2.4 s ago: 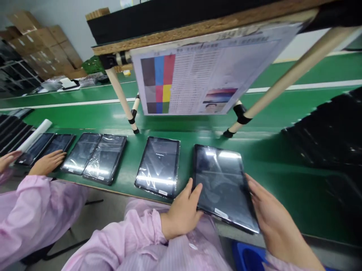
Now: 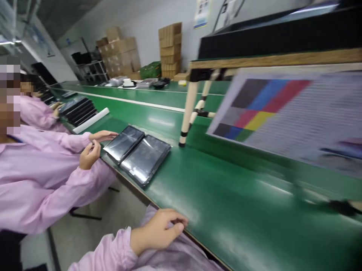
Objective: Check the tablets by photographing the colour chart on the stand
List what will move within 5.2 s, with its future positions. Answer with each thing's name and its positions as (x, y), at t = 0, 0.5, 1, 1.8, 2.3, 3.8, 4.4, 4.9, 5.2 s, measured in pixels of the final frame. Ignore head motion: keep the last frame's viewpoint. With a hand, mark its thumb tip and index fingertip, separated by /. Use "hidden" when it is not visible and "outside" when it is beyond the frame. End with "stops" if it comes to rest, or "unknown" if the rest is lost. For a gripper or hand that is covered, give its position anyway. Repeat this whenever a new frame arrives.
black tablet in plastic film: (146, 158) (146, 158) (152, 166) outside outside (270, 206) outside outside outside
black tablet in plastic film: (124, 143) (125, 145) (125, 148) (239, 213) (282, 230) stops

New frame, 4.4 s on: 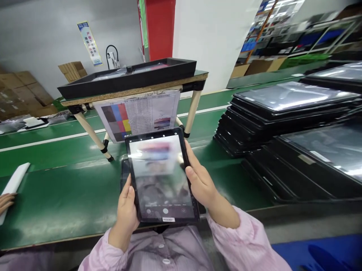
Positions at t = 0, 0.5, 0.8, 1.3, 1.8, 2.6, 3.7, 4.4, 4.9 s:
black tablet in plastic film: (161, 177) (180, 180) (185, 180) (180, 182) (175, 182) stops
black tablet in plastic film: (125, 177) (125, 177) (125, 177) (125, 177) (131, 179) (119, 176) (133, 172) (133, 182) (134, 187)
left hand: (131, 184)/(128, 173) (151, 179)/(146, 172) (155, 181)/(154, 176) (152, 214)/(148, 184) (123, 204)/(112, 188) (101, 195)/(105, 180) (140, 202)/(105, 179) (110, 189)/(108, 176) (116, 190)/(115, 183)

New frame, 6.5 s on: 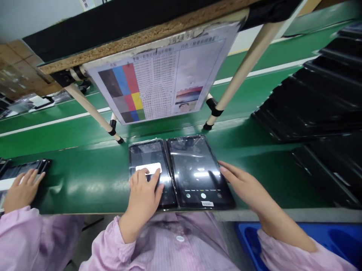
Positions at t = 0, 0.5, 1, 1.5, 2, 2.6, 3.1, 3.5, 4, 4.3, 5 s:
black tablet in plastic film: (197, 171) (199, 173) (160, 176) (152, 174) (156, 188) hidden hidden hidden hidden hidden hidden
black tablet in plastic film: (150, 172) (151, 175) (132, 178) hidden hidden hidden hidden hidden hidden hidden hidden
left hand: (157, 183)/(157, 168) (148, 210)/(139, 175) (120, 187)/(124, 169) (133, 175)/(131, 164) (130, 176)/(124, 162) outside (183, 224)/(194, 216) (190, 197)/(196, 185) (159, 205)/(163, 190) (151, 200)/(149, 179) (128, 171)/(133, 169)
right hand: (219, 167)/(215, 163) (210, 160)/(212, 162) (177, 163)/(178, 153) (160, 169)/(169, 154) (178, 193)/(181, 160) unknown

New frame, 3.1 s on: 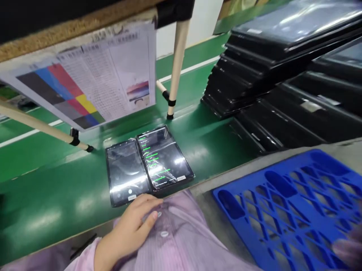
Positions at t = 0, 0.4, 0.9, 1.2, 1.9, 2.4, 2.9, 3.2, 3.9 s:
black tablet in plastic film: (127, 171) (127, 171) (127, 171) (127, 171) (122, 169) (104, 165) (112, 153) (113, 154) (113, 160)
left hand: (156, 212)/(165, 201) (163, 184)/(166, 173) (136, 203)/(138, 187) (130, 200)/(124, 180) (99, 179)/(107, 175) (74, 201)/(80, 182) (120, 193)/(67, 178) (124, 186)/(66, 182) (78, 201)/(80, 175)

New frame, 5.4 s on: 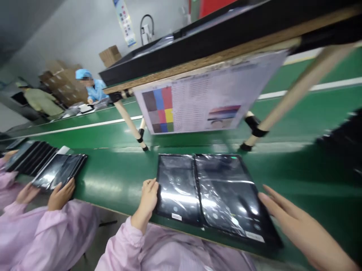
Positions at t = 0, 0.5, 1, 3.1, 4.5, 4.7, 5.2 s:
black tablet in plastic film: (232, 196) (223, 186) (206, 169) (208, 189) (228, 196) stops
left hand: (157, 181)/(158, 179) (157, 184)/(157, 178) (181, 219)/(156, 176) (174, 189)/(170, 174) (168, 191)/(171, 182) (174, 196)/(178, 187) (175, 192)/(177, 180)

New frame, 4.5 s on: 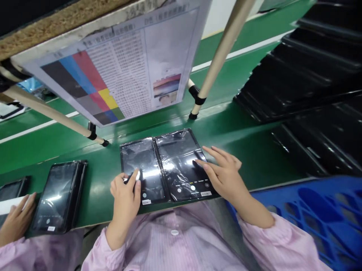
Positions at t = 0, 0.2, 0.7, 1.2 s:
left hand: (136, 182)/(138, 170) (142, 184)/(145, 173) (142, 179)/(142, 166) (122, 178)/(121, 168)
right hand: (205, 164)/(195, 162) (206, 164)/(195, 163) (202, 159)/(202, 153) (197, 152)/(198, 154)

